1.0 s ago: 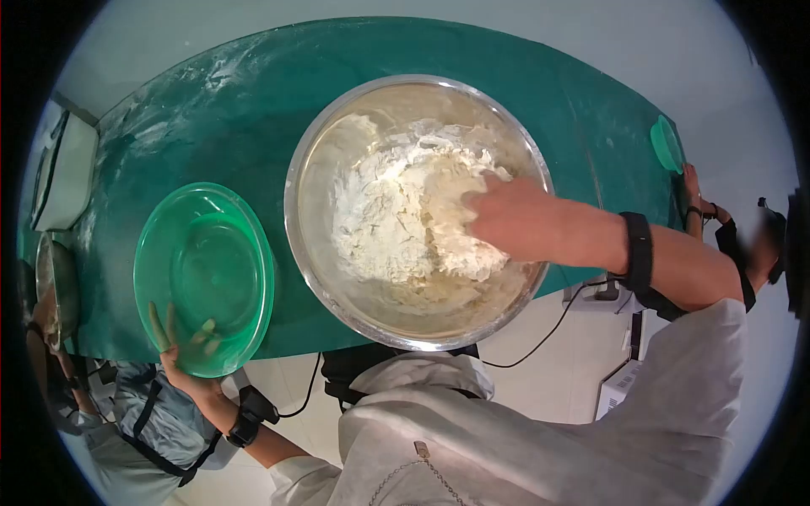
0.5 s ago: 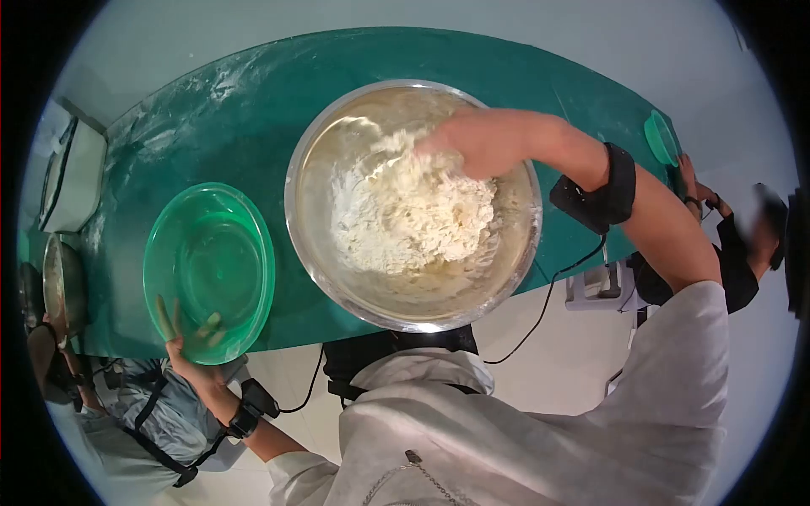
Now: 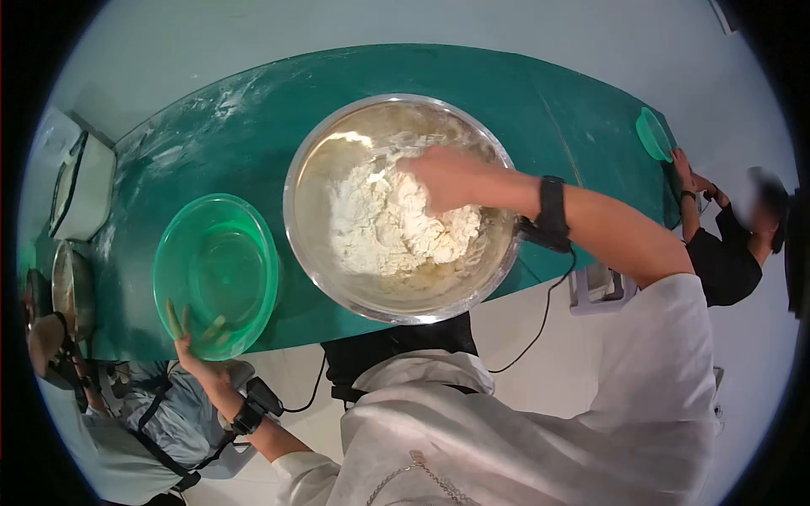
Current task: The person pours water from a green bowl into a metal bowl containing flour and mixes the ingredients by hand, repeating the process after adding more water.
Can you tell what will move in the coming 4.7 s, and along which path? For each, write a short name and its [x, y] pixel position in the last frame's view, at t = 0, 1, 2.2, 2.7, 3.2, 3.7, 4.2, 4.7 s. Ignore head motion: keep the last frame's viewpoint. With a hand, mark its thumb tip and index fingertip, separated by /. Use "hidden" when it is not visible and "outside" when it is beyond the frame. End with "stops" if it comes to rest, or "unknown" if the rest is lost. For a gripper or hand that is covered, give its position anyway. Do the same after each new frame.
right hand: [438, 215]/[404, 171] [454, 208]/[439, 190] [445, 185]/[437, 175] [432, 198]/[439, 196] [476, 188]/[425, 168] [388, 171]/[402, 146] [415, 227]/[394, 197] [450, 247]/[436, 240]

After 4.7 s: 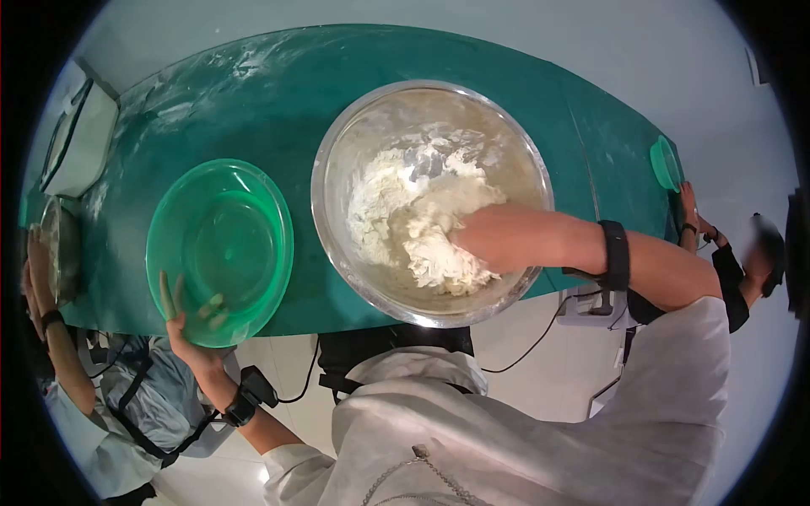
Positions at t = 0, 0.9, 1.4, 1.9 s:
translucent green plastic bowl: [220, 253] [218, 254] [213, 252] [186, 232]
crumbly flour dough: [427, 219] [424, 218] [427, 214] [445, 215]
left hand: [178, 316]/[167, 283] [176, 314]/[164, 279] [176, 318]/[165, 283] [132, 323]/[141, 284]
right hand: [480, 251]/[465, 241] [388, 233]/[376, 219] [497, 264]/[471, 252] [488, 260]/[469, 244]

